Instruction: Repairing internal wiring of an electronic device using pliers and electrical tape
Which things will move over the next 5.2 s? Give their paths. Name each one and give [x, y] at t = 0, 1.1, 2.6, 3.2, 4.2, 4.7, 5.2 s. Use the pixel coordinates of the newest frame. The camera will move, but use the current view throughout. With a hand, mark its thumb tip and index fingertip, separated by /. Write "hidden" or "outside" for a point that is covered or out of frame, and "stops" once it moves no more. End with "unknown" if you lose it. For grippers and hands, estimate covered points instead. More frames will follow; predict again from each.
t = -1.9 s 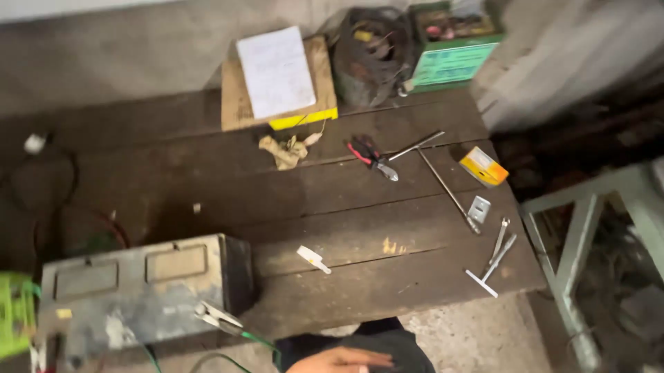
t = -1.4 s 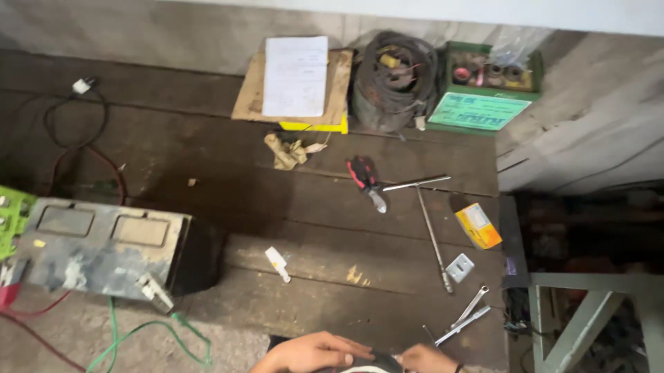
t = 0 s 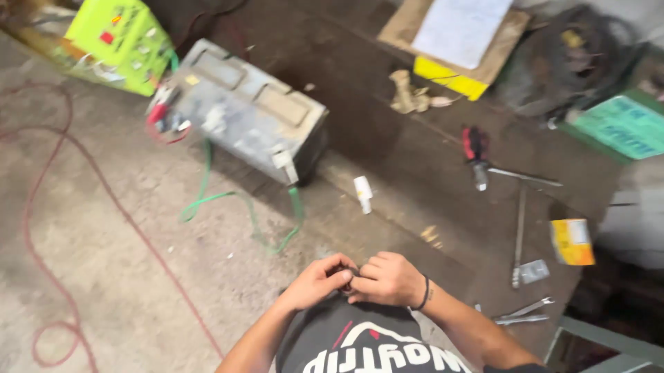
roll of black electrical tape: [350, 278] [123, 304] outside outside [6, 136] stops
left hand: [346, 271]/[353, 271] [126, 303]/[120, 290] outside outside/[3, 138] [5, 142]/[23, 134] [6, 134]/[26, 130] [8, 135]/[27, 132]
right hand: [350, 296]/[360, 283] [134, 318]/[136, 291] [10, 178]/[26, 159] outside outside/[12, 141] [6, 130]/[20, 128] [5, 132]/[14, 131]

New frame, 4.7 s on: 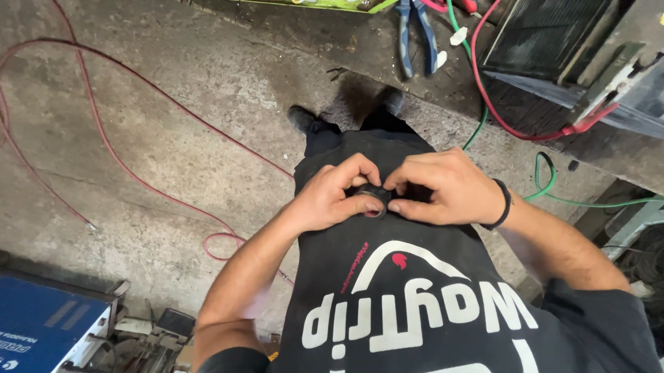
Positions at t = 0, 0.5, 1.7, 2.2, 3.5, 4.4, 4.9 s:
roll of black electrical tape: [372, 200] [345, 196] outside hidden hidden outside outside
left hand: [381, 205]/[380, 181] [352, 192]/[355, 173] outside outside outside outside outside
right hand: [389, 204]/[393, 190] [362, 196]/[366, 188] outside outside outside outside outside

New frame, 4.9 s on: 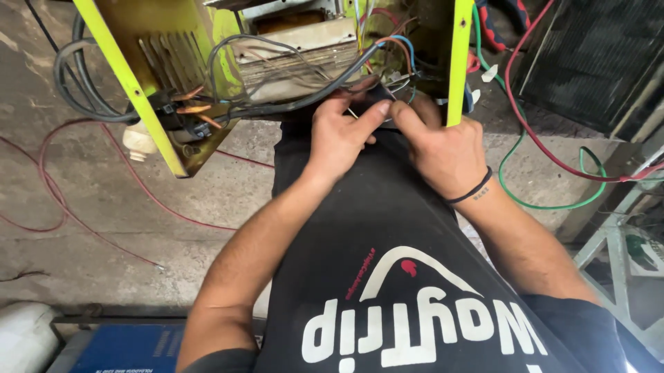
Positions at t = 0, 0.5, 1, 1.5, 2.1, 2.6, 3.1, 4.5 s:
roll of black electrical tape: [376, 98] [368, 104] [391, 106] [393, 124] [398, 115] [375, 77] [381, 78] [421, 111]
left hand: [386, 102]/[374, 87] [378, 118]/[343, 106] [401, 128]/[370, 114] [374, 113]/[383, 104] [382, 115]/[377, 122] [379, 106]/[383, 109] [374, 111]/[378, 104] [384, 102]/[386, 102]
right hand: [413, 110]/[390, 111] [412, 111]/[395, 111] [387, 127]/[392, 102] [388, 137]/[402, 120] [401, 119]/[403, 96] [391, 106]/[393, 95] [379, 112]/[397, 72] [425, 103]/[428, 107]

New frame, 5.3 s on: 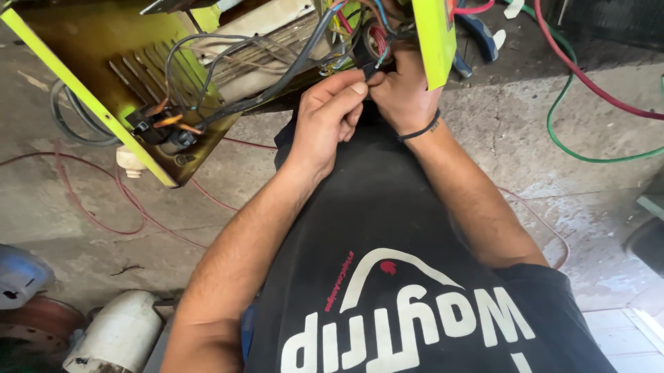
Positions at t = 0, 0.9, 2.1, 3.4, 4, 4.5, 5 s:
roll of black electrical tape: [372, 45] [370, 92] [367, 46] [347, 60] [377, 85] [411, 84] [394, 60]
left hand: [363, 87]/[368, 75] [353, 96]/[361, 83] [355, 75]/[372, 74] [358, 100]/[371, 87] [360, 96]/[367, 78] [361, 82]/[379, 75] [357, 86]/[373, 84]
right hand: [380, 76]/[389, 68] [380, 96]/[384, 77] [359, 53]/[373, 14] [334, 89]/[367, 34] [391, 97]/[398, 79] [417, 78]/[429, 79] [390, 67]/[399, 49]

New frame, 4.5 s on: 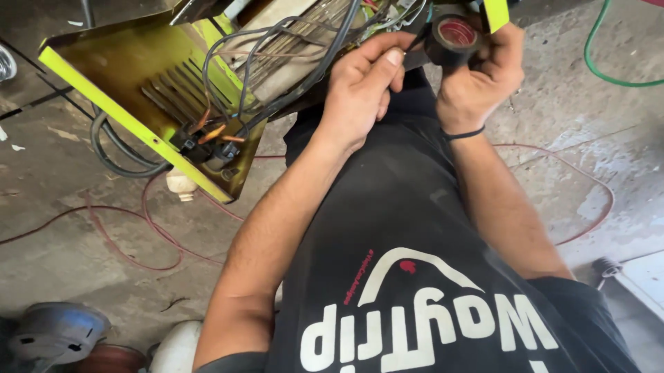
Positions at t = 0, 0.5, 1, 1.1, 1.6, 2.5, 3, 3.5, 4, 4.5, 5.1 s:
roll of black electrical tape: [452, 40] [423, 23] [412, 13] [406, 11] [398, 11] [446, 33] [428, 39] [415, 30] [388, 18] [393, 17] [402, 51]
left hand: [397, 52]/[413, 41] [394, 56]/[409, 52] [396, 57]/[418, 39] [395, 57]/[412, 39] [401, 60]/[406, 41] [409, 49]/[416, 44] [402, 49]/[413, 48] [402, 47]/[419, 50] [404, 44]/[418, 59] [397, 36]/[402, 40] [427, 69]/[378, 38]
right hand: [458, 32]/[472, 30] [419, 32]/[428, 8] [425, 41]/[441, 33] [420, 35]/[435, 25] [429, 32]/[414, 13] [460, 42]/[437, 12] [445, 56]/[440, 31] [437, 31]/[418, 16] [416, 13]/[417, 6] [416, 45]/[422, 31] [431, 39]/[423, 46]

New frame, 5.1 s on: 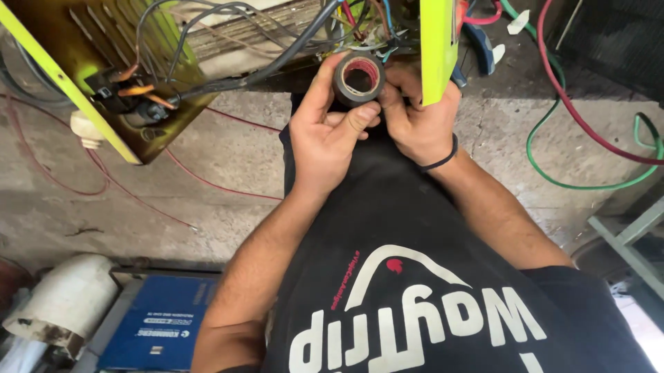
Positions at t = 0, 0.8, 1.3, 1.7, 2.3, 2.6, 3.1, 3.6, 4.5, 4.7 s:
roll of black electrical tape: [359, 79] [380, 110] [402, 94] [398, 78] [356, 60] [364, 68] [378, 99] [388, 82] [398, 83] [406, 62]
left hand: [375, 105]/[342, 57] [379, 134]/[371, 88] [368, 118]/[371, 71] [363, 82]/[366, 85] [367, 83]/[359, 75] [365, 94]/[358, 62] [358, 86]/[367, 61] [369, 79]/[369, 69] [385, 74]/[378, 67] [388, 70]/[383, 64]
right hand: [382, 80]/[378, 83] [383, 105]/[384, 74] [394, 118]/[407, 64] [404, 87]/[387, 56] [377, 77]/[373, 90] [375, 85]/[358, 55] [366, 125]/[392, 98] [394, 98]/[390, 80] [400, 93]/[402, 79] [441, 78]/[453, 57]

